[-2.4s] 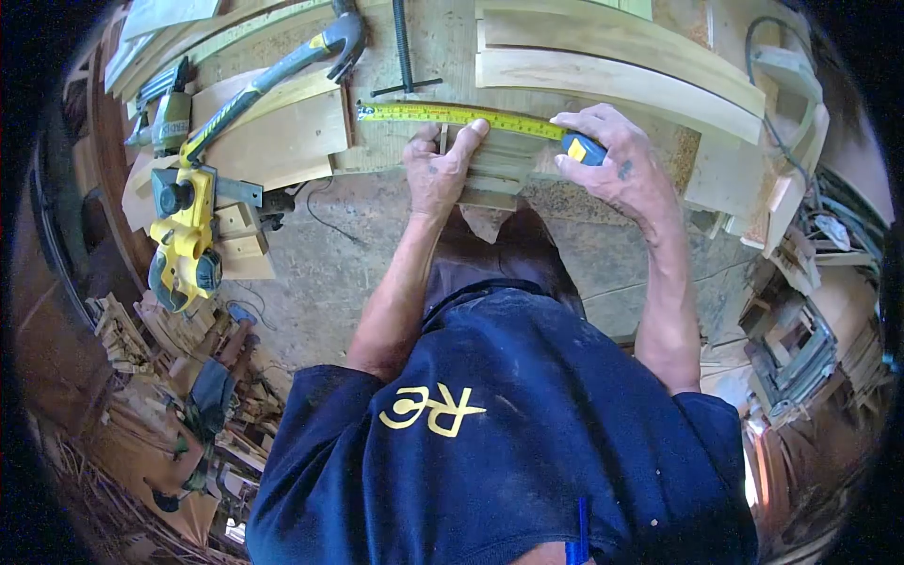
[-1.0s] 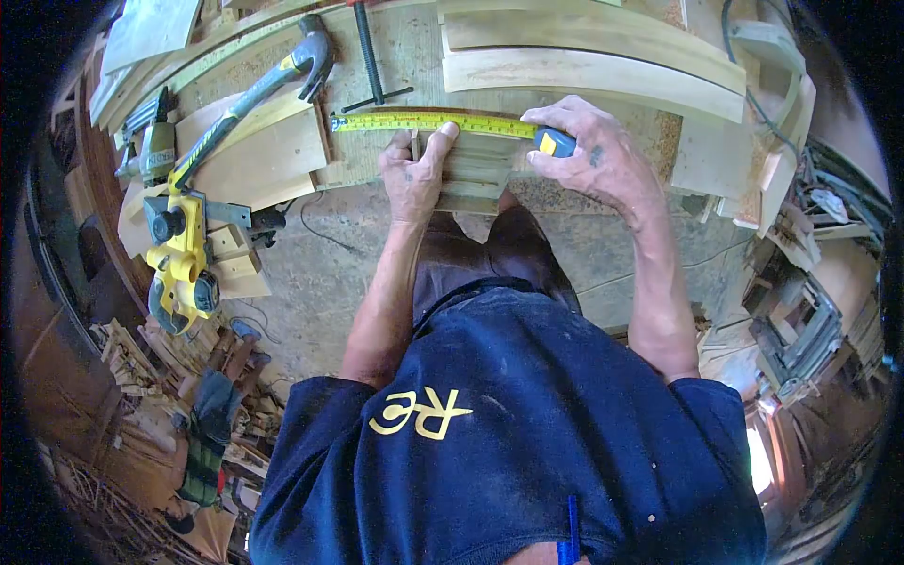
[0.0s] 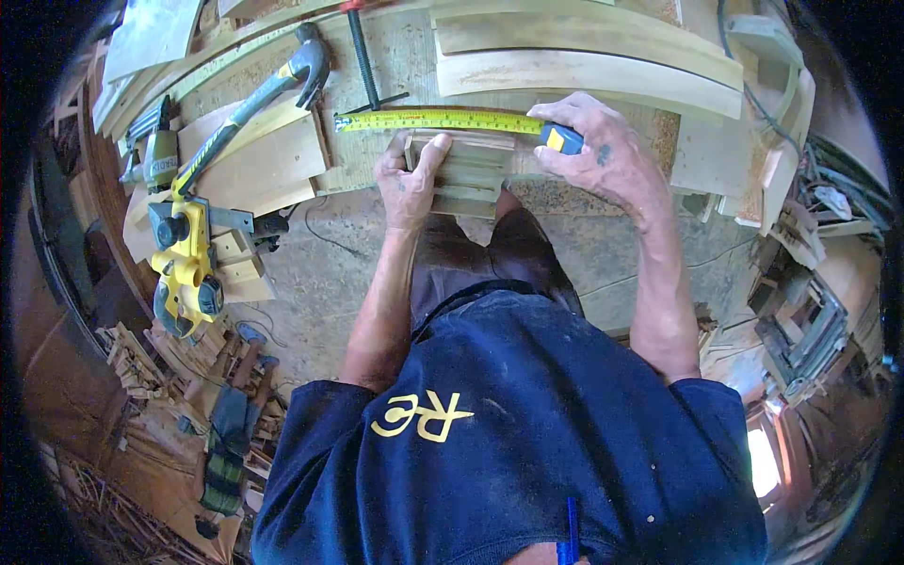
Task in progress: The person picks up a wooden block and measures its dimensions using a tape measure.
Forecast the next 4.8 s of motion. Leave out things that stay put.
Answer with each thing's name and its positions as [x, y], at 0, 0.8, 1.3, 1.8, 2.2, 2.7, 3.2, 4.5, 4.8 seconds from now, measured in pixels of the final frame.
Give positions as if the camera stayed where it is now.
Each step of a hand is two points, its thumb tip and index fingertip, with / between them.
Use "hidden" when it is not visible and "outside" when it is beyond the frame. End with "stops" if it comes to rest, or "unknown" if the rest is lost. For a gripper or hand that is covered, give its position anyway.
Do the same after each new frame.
small slatted wooden block: [463, 172] [465, 168] [465, 172] [459, 173] [452, 169] [446, 160] stops
blue and yellow tape measure: [561, 138] [559, 143] [557, 143] [559, 137] [567, 131] [583, 128] [582, 131] [601, 163] [600, 163]
left hand: [442, 136]/[437, 138] [448, 142]/[438, 142] [453, 143]/[439, 143] [435, 131]/[434, 133] [418, 121]/[427, 124] [401, 116]/[422, 124] [394, 126]/[432, 128] [386, 109]/[428, 111] [386, 111]/[425, 111]
right hand: [543, 150]/[540, 112] [540, 154]/[539, 115] [539, 154]/[537, 118] [544, 149]/[543, 114] [546, 142]/[547, 103] [559, 136]/[566, 103] [560, 141]/[565, 108] [590, 174]/[581, 141] [588, 173]/[580, 141]

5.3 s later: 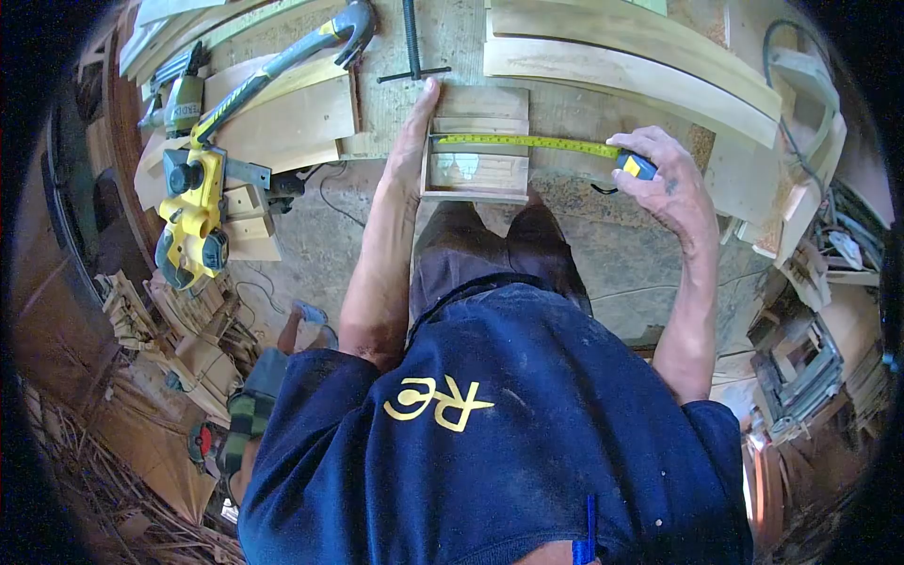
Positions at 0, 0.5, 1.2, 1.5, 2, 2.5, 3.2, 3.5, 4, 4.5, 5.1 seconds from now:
small slatted wooden block: [477, 144] [477, 143] [480, 146] [483, 137] [487, 152] [492, 155] [489, 155] [485, 160] [491, 164] [494, 161] [502, 163]
blue and yellow tape measure: [636, 165] [634, 170] [635, 186] [653, 179] [649, 168] [640, 163] [635, 151] [637, 149] [623, 148] [603, 145] [600, 148]
left hand: [432, 81]/[467, 92] [419, 78]/[467, 87] [416, 92]/[473, 103] [441, 125]/[462, 117] [471, 151]/[470, 124] [475, 158]/[474, 129] [471, 150]/[467, 121] [463, 142]/[461, 117] [469, 139]/[468, 121] [482, 129]/[480, 123] [492, 117]/[485, 132]
right hand: [622, 174]/[618, 141] [620, 178]/[618, 147] [622, 194]/[622, 161] [639, 186]/[640, 151] [632, 172]/[635, 138] [624, 167]/[626, 133] [616, 155]/[619, 124] [618, 152]/[623, 120] [607, 154]/[608, 122] [586, 154]/[588, 120] [579, 154]/[582, 121]

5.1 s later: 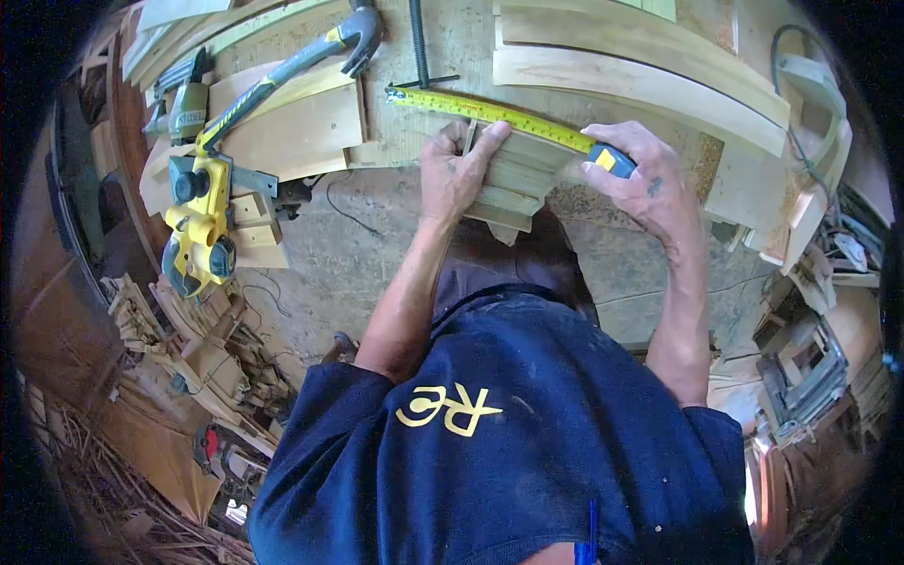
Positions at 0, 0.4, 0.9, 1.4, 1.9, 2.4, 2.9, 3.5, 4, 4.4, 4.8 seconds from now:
blue and yellow tape measure: [612, 161] [603, 168] [632, 168] [634, 192] [646, 189] [645, 186] [652, 191] [657, 192] stops
left hand: [502, 127]/[495, 142] [493, 127]/[494, 146] [493, 136]/[488, 149] [478, 125]/[481, 139] [519, 140]/[502, 132] [520, 135]/[506, 130] [518, 133]/[503, 128] [522, 131]/[506, 128] stops
right hand: [591, 167]/[593, 132] [586, 179]/[586, 139] [613, 176]/[615, 142] [618, 200]/[617, 163] [631, 195]/[631, 160] [629, 194]/[628, 161] [636, 199]/[635, 164] unknown

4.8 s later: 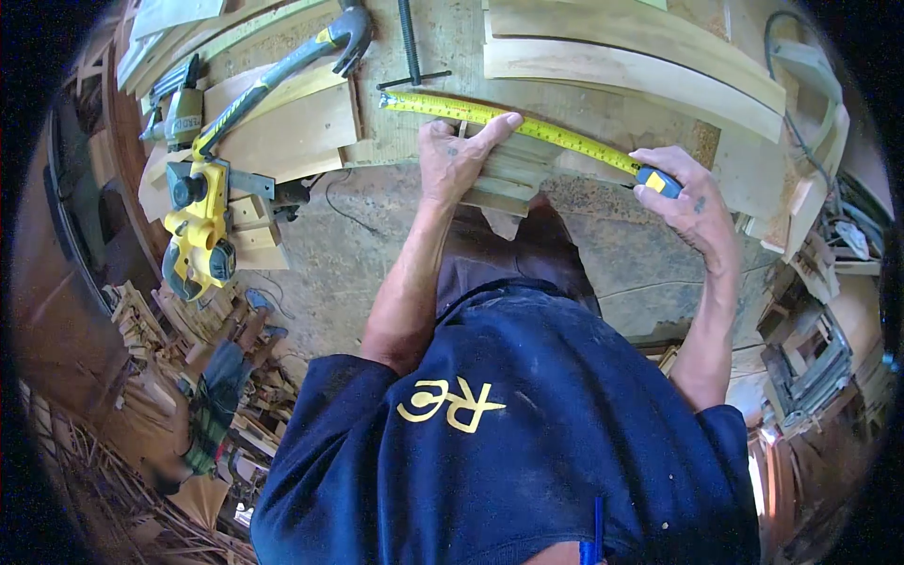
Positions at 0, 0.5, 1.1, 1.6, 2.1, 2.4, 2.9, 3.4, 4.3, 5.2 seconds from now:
small slatted wooden block: [507, 168] [504, 169] [504, 169] [506, 170] [507, 169] [492, 149] [477, 149] [481, 139] [481, 139] hidden
blue and yellow tape measure: [658, 182] [659, 181] [659, 181] [658, 182] [659, 181] [686, 201] [667, 266] [593, 229] [547, 295] [699, 379]
blue ballpoint pen: [597, 530] [597, 530] [597, 530] [597, 530] [597, 530] [597, 530] [597, 530] [597, 530] [555, 544] [696, 330]
left hand: [517, 121]/[500, 124] [512, 118]/[496, 122] [514, 118]/[496, 122] [513, 119]/[495, 125] [514, 120]/[497, 125] [494, 98]/[483, 103] [476, 109]/[422, 93] [573, 163]/[606, 167] [598, 293]/[600, 293] [704, 389]/[699, 379]
right hand: [643, 192]/[641, 157] [643, 190]/[641, 155] [642, 191]/[639, 156] [643, 190]/[641, 153] [642, 191]/[639, 154] [667, 206]/[673, 166] [671, 257]/[669, 218] [569, 258]/[577, 176] outside [712, 416]/[707, 412]

